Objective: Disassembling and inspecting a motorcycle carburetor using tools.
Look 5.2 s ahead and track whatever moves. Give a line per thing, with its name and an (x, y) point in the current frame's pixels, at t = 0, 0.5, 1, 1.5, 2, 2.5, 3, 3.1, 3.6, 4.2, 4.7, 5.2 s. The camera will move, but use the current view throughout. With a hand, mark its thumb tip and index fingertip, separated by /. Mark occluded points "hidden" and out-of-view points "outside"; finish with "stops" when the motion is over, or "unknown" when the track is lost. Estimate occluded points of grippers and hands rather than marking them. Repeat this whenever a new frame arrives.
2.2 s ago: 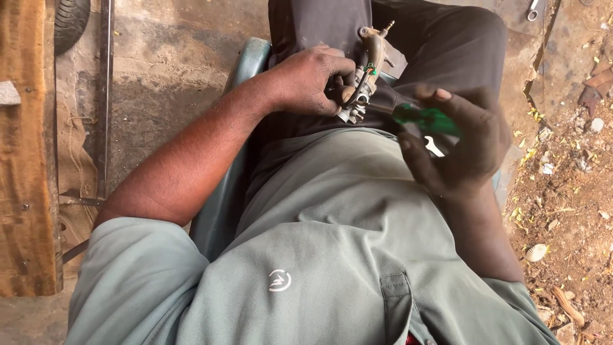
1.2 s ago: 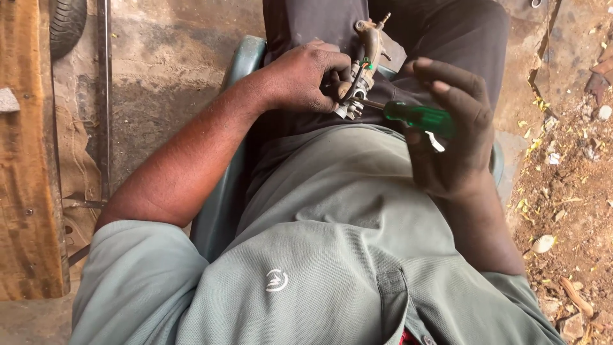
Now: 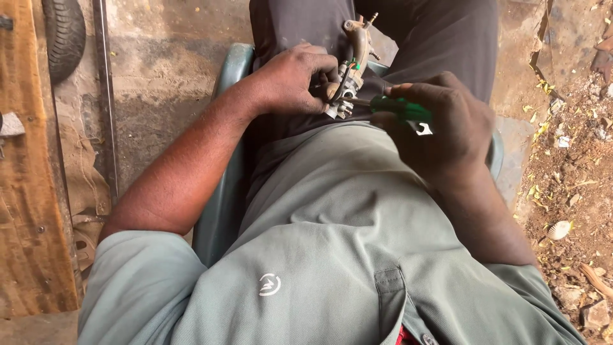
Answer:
metal carburetor with curved intake pipe: (348, 77) (348, 74) (352, 75) (323, 57) (322, 46) (320, 49) (318, 52) (317, 53) (316, 51) (301, 51) (299, 48) (297, 56)
green-handled screwdriver: (388, 105) (390, 113) (423, 114) (383, 115) (381, 107) (380, 107) (373, 99) (367, 97) (362, 103) (355, 106) (354, 104) (345, 107)
left hand: (327, 108)/(326, 85) (326, 107)/(329, 81) (337, 117)/(344, 59) (307, 96)/(317, 28) (317, 86)/(306, 11) (308, 80)/(305, 23) (307, 81)/(304, 31) (307, 80)/(304, 32) (308, 85)/(306, 29) (305, 82)/(294, 43) (301, 87)/(291, 42) (293, 90)/(287, 51)
right hand: (377, 111)/(409, 83) (371, 113)/(398, 94) (431, 125)/(446, 116) (388, 134)/(381, 110) (382, 118)/(382, 103) (379, 115)/(381, 102) (376, 117)/(372, 100) (376, 114)/(369, 93) (378, 126)/(369, 91) (360, 123)/(347, 93) (362, 132)/(346, 93) (357, 136)/(348, 96)

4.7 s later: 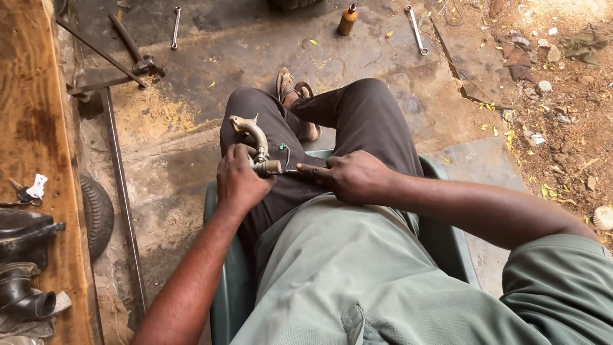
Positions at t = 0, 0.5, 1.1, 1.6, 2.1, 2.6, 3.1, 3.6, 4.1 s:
green-handled screwdriver: (308, 172) (305, 177) (308, 179) (310, 181) (385, 170) (389, 179) (372, 170) (374, 181) (366, 177)
small open-ended spanner: hidden hidden hidden hidden (383, 179) (383, 181) (368, 171) (372, 186) hidden
left hand: (273, 178)/(251, 153) (268, 182)/(252, 160) (269, 175)/(250, 159) (266, 174)/(248, 158) (273, 180)/(254, 162) (273, 184)/(257, 161) (263, 165)/(255, 154) stops
right hand: (325, 188)/(299, 167) (324, 192)/(304, 168) (315, 193)/(303, 173) (311, 185)/(312, 182) (385, 184)/(387, 173) (392, 190)/(392, 177) (381, 193)/(376, 178) (362, 194)/(364, 194) (364, 187)/(369, 178)

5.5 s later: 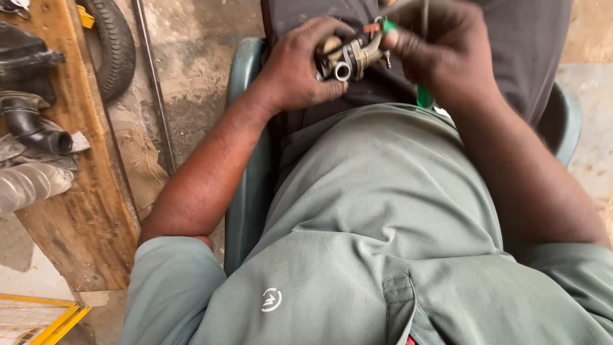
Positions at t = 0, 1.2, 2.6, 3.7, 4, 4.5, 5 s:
metal carburetor with curved intake pipe: (351, 56) (319, 17) (304, 38) (303, 29) (308, 24) (305, 26) (312, 37)
green-handled screwdriver: (424, 62) (426, 48) (351, 46) (349, 72) (356, 68) (362, 61) (350, 79)
left hand: (346, 85)/(351, 38) (302, 12)/(301, 14) (287, 11)/(285, 14) (300, 23)/(286, 32) (306, 20)/(289, 33) (306, 24)/(287, 23) (304, 22)/(288, 32)
right hand: (384, 37)/(381, 30) (417, 48)/outside (334, 49)/(330, 38) (324, 49)/(316, 44) (326, 43)/(318, 37) (328, 43)/(326, 34) (312, 63)/(317, 46)

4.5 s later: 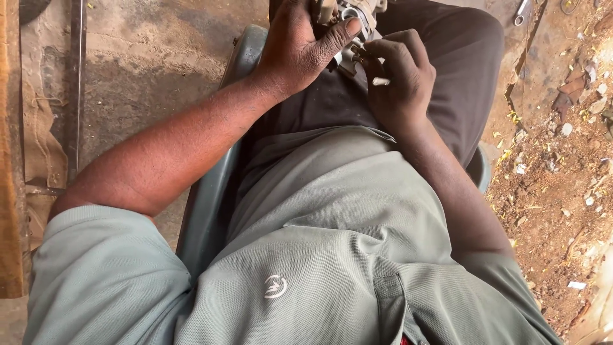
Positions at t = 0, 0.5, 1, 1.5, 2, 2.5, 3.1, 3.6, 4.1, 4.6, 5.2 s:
metal carburetor with curved intake pipe: (350, 29) (351, 42) (352, 40) (355, 37) (350, 38) (344, 33) (338, 24) stops
green-handled screwdriver: (391, 80) (382, 94) (384, 95) (377, 98) (381, 93) (372, 89) (371, 81) (370, 78) (365, 78) (364, 75) (370, 77)
left hand: (355, 28)/(330, 18) (352, 24)/(326, 26) (351, 25)/(326, 25) (352, 24)/(319, 28) (350, 26)/(329, 29) (342, 20)/(318, 23) (330, 13)/(316, 17) (330, 8)/(317, 7) (324, 10)/(313, 7) (326, 10)/(313, 6) (329, 7)/(314, 6)
right hand: (362, 53)/(369, 44) (348, 66)/(363, 53) (354, 65)/(364, 50) (352, 72)/(361, 54) (358, 79)/(364, 57) (359, 73)/(360, 52) (362, 73)/(360, 45) (357, 70)/(357, 45) (354, 68)/(353, 47) (354, 67)/(351, 48) (358, 65)/(358, 41)

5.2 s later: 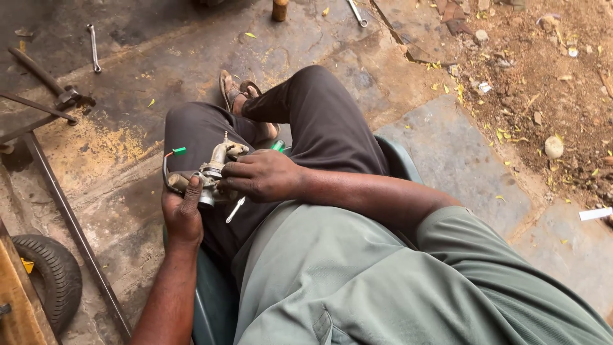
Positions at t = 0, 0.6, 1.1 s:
metal carburetor with curved intake pipe: (210, 176) (209, 176) (195, 168)
green-handled screwdriver: (250, 188) (249, 187) (244, 157)
left hand: (195, 177)/(188, 183) (197, 175)/(195, 185) (164, 166)/(175, 160)
right hand: (239, 187)/(219, 182) (242, 188)/(222, 181) (239, 170)/(227, 149)

